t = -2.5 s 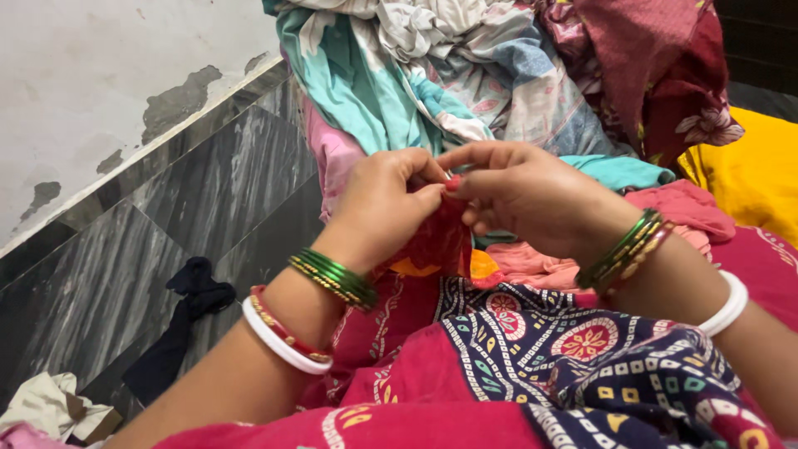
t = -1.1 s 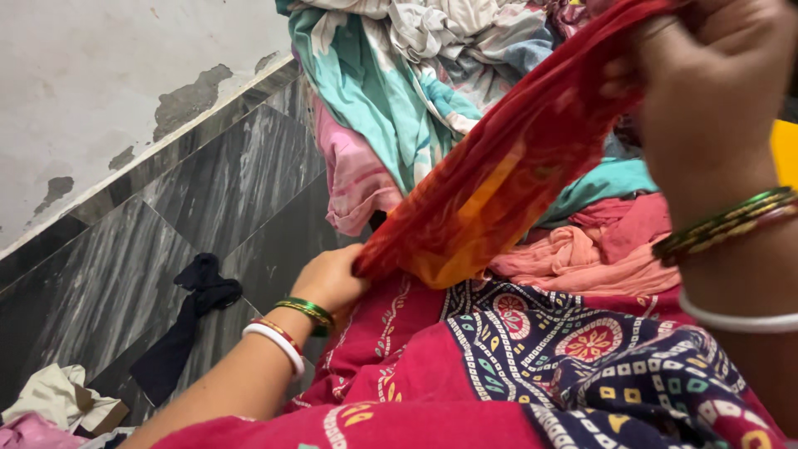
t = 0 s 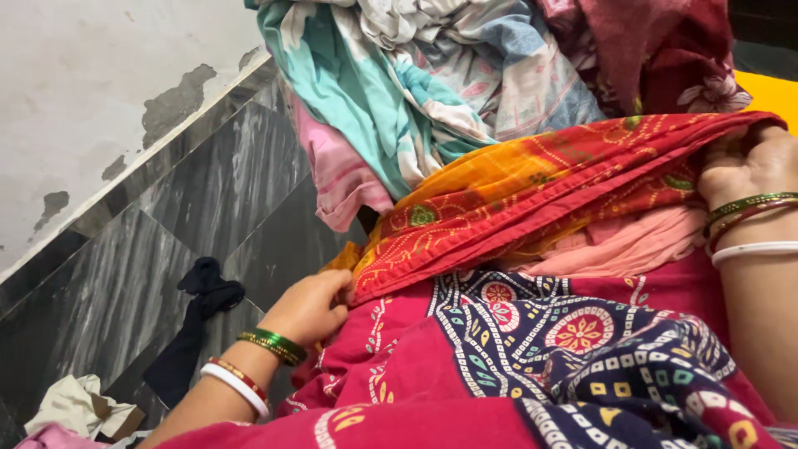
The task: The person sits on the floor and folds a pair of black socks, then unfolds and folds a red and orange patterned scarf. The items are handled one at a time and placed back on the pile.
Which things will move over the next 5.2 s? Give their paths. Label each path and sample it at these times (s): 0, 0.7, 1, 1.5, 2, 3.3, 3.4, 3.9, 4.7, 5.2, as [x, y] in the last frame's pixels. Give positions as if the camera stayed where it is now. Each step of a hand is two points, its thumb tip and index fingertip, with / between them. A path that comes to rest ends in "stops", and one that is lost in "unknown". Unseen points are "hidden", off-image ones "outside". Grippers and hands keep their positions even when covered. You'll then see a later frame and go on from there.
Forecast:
red and orange patterned scarf: [530, 193] [551, 185] [538, 193] [492, 195] [477, 209] [538, 195] [544, 195] [541, 194] [550, 192] [543, 198]
left hand: [343, 308]/[345, 296] [431, 261]/[424, 254] [397, 223]/[398, 217] [331, 157]/[337, 159] [430, 118]/[430, 120] [358, 232]/[355, 225] [373, 236]/[370, 228] [382, 248]/[388, 243] [411, 263]/[401, 254] [378, 229]/[377, 232]
right hand: [754, 113]/[748, 94] [763, 120]/[764, 107] [763, 113]/[767, 103] [719, 114]/[736, 94] [534, 130]/[500, 100] [744, 116]/[739, 102] [741, 116]/[737, 102] [733, 114]/[732, 103] [734, 117]/[734, 105] [727, 119]/[724, 108]

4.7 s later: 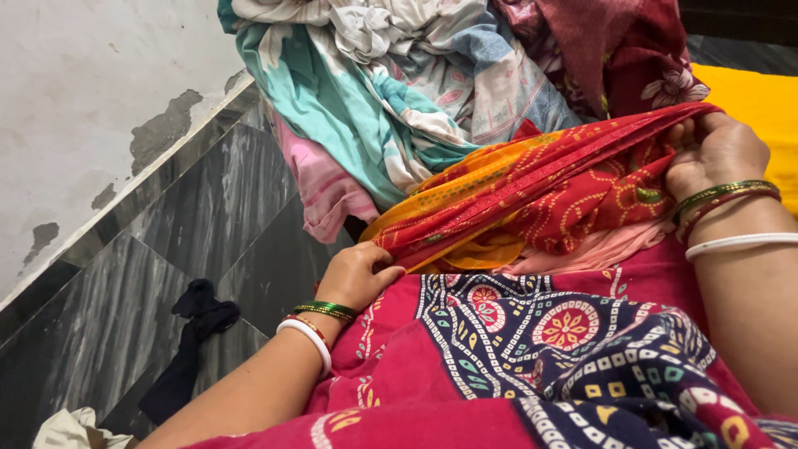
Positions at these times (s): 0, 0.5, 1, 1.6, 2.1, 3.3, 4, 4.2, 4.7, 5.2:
red and orange patterned scarf: [534, 193] [528, 200] [444, 211] [440, 211] [452, 206] [427, 183] [500, 203] [514, 198] [533, 194] [533, 195]
left hand: [400, 272]/[390, 263] [365, 239]/[365, 242] [254, 183]/[251, 190] [246, 164]/[255, 172] [375, 99]/[382, 104] [138, 189]/[141, 187] [319, 348]/[327, 328] [336, 310]/[347, 296] [452, 257]/[440, 253] [429, 218]/[428, 220]
right hand: [705, 112]/[705, 101] [699, 114]/[695, 104] [670, 123]/[667, 113] [662, 128]/[656, 118] [617, 39]/[583, 29] [701, 18]/[709, 8] [697, 82]/[715, 73] [705, 77]/[721, 72] [705, 87]/[712, 83] [702, 89]/[706, 85]

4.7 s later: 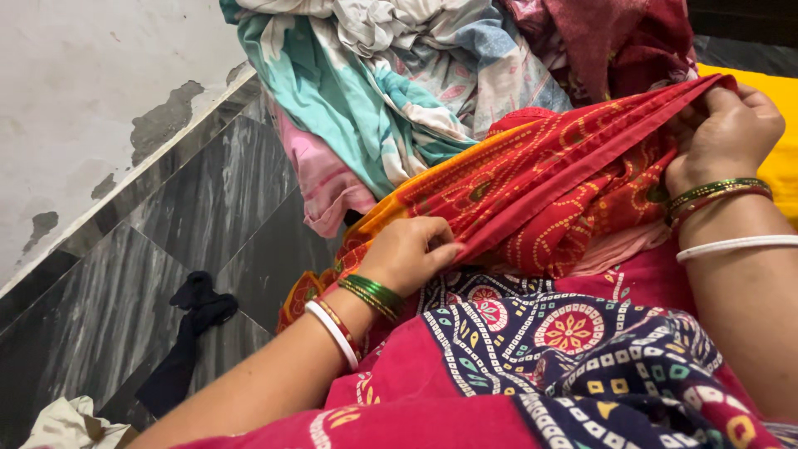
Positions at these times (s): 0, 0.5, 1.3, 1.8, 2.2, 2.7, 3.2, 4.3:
red and orange patterned scarf: [539, 190] [538, 191] [539, 191] [536, 189] [520, 193] [524, 193] [522, 194] [529, 194]
left hand: [456, 252]/[445, 247] [434, 213]/[432, 214] [434, 228]/[425, 219] [433, 228]/[421, 229] [442, 213]/[435, 196] [425, 182]/[431, 193] [401, 177]/[399, 175] [414, 269]/[403, 261]
right hand: [714, 83]/[721, 80] [711, 85]/[716, 82] [708, 88]/[713, 82] [704, 90]/[710, 86] [701, 90]/[707, 86] [704, 91]/[707, 85] [697, 83]/[700, 83] [693, 86]/[692, 84]

